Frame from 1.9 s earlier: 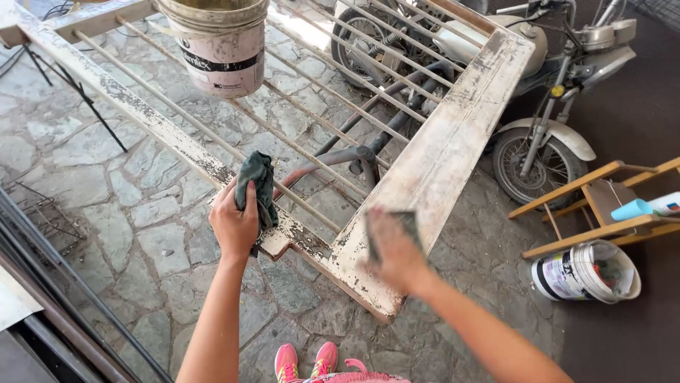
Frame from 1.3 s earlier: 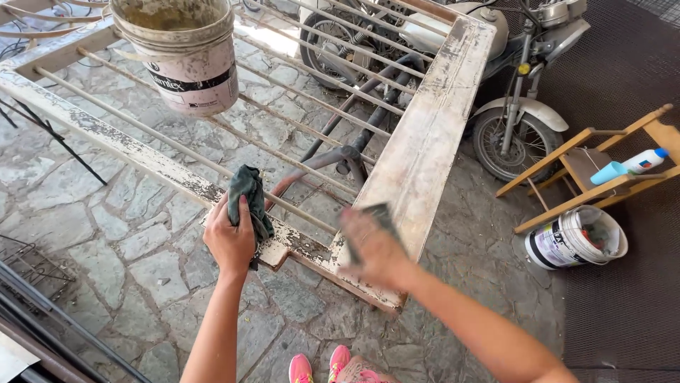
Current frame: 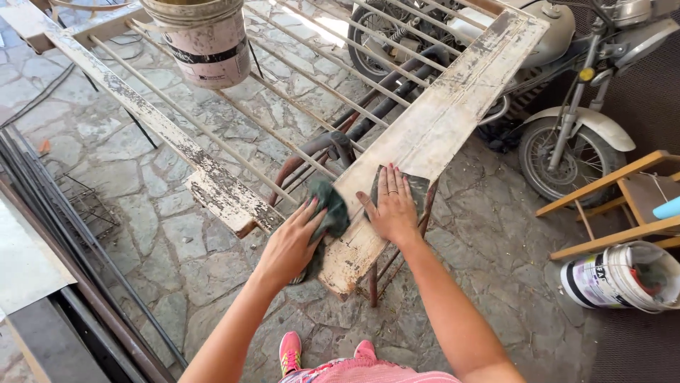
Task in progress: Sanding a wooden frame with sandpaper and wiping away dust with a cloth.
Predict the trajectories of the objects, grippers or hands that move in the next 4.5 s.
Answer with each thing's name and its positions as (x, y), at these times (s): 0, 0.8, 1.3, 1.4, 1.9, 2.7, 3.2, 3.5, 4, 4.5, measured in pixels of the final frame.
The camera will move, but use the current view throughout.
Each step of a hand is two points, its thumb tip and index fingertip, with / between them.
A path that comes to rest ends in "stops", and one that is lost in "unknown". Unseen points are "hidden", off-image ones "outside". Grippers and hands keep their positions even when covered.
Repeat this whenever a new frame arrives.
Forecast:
dark green cloth: (327, 213) (313, 224) (283, 199) (281, 196) (280, 196) (240, 250) (337, 268) (398, 297) (481, 192) (420, 135)
dark gray sandpaper sheet: (399, 194) (391, 200) (387, 237) (380, 236) (349, 231) (347, 209) (335, 210) (335, 210) (355, 207) (333, 227)
left hand: (324, 235)/(327, 211) (302, 253)/(298, 233) (284, 217)/(271, 196) (282, 218)/(270, 197) (281, 220)/(269, 197) (203, 246)/(238, 234) (345, 327)/(358, 287) (425, 376)/(421, 286) (376, 223)/(376, 201) (362, 244)/(346, 214)
right hand: (355, 195)/(382, 171) (349, 213)/(367, 176) (349, 262)/(360, 214) (336, 263)/(356, 209) (311, 263)/(323, 206) (321, 198)/(346, 168) (326, 323)/(334, 254) (388, 296)/(407, 252) (506, 156)/(527, 155) (400, 134)/(409, 114)

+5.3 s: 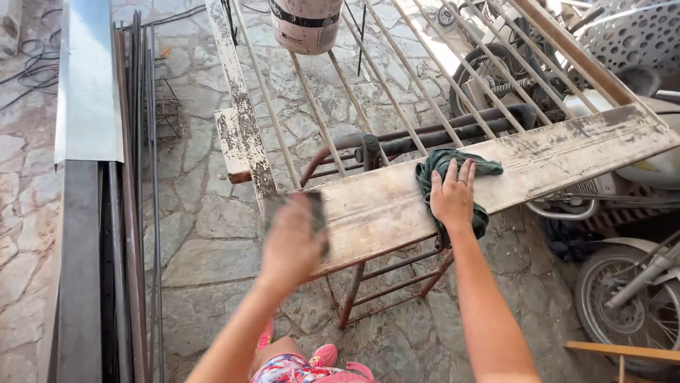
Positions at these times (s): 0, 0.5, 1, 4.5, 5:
dark green cloth: (452, 183) (449, 180) (450, 180) (461, 193) (461, 193)
dark gray sandpaper sheet: (295, 226) (301, 229) (287, 250) (291, 239) (313, 236)
left hand: (326, 230)/(308, 211) (331, 247)/(320, 208) (318, 291)/(309, 240) (353, 228)/(305, 207) (377, 232)/(326, 205)

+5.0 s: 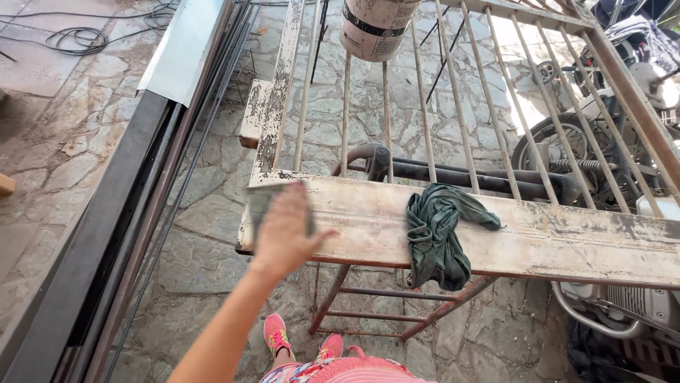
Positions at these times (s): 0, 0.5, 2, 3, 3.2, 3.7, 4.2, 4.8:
dark gray sandpaper sheet: (279, 215) (319, 234) (264, 199) (310, 205) (303, 207) (297, 204) (274, 198) (336, 207)
left hand: (342, 237)/(308, 194) (364, 260)/(343, 210) (321, 208)/(286, 171) (364, 221)/(328, 175) (366, 233)/(328, 182) (368, 225)/(325, 177) (350, 211)/(306, 173) (400, 227)/(356, 180)

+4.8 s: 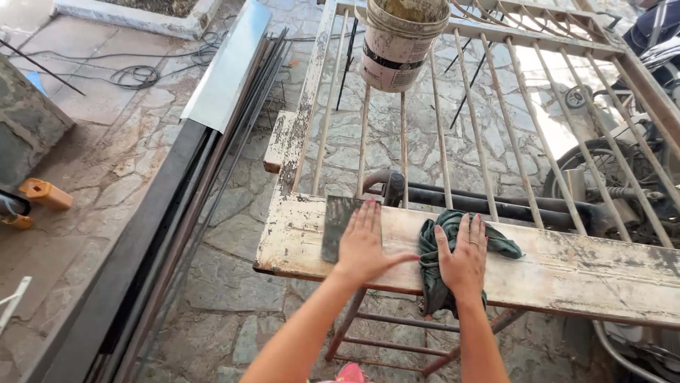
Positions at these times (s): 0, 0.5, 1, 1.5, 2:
dark green cloth: (452, 252) (452, 250) (453, 249) (333, 239) (398, 249)
dark gray sandpaper sheet: (350, 230) (300, 216) (277, 213) (246, 260) (247, 258)
left hand: (412, 252)/(370, 204) (369, 231)/(328, 192) (342, 228)/(301, 191) (323, 276)/(270, 224) (319, 283)/(269, 224)
right hand: (434, 227)/(465, 214) (434, 227)/(466, 215) (438, 227)/(472, 216) (309, 226)/(324, 194) (398, 243)/(409, 221)

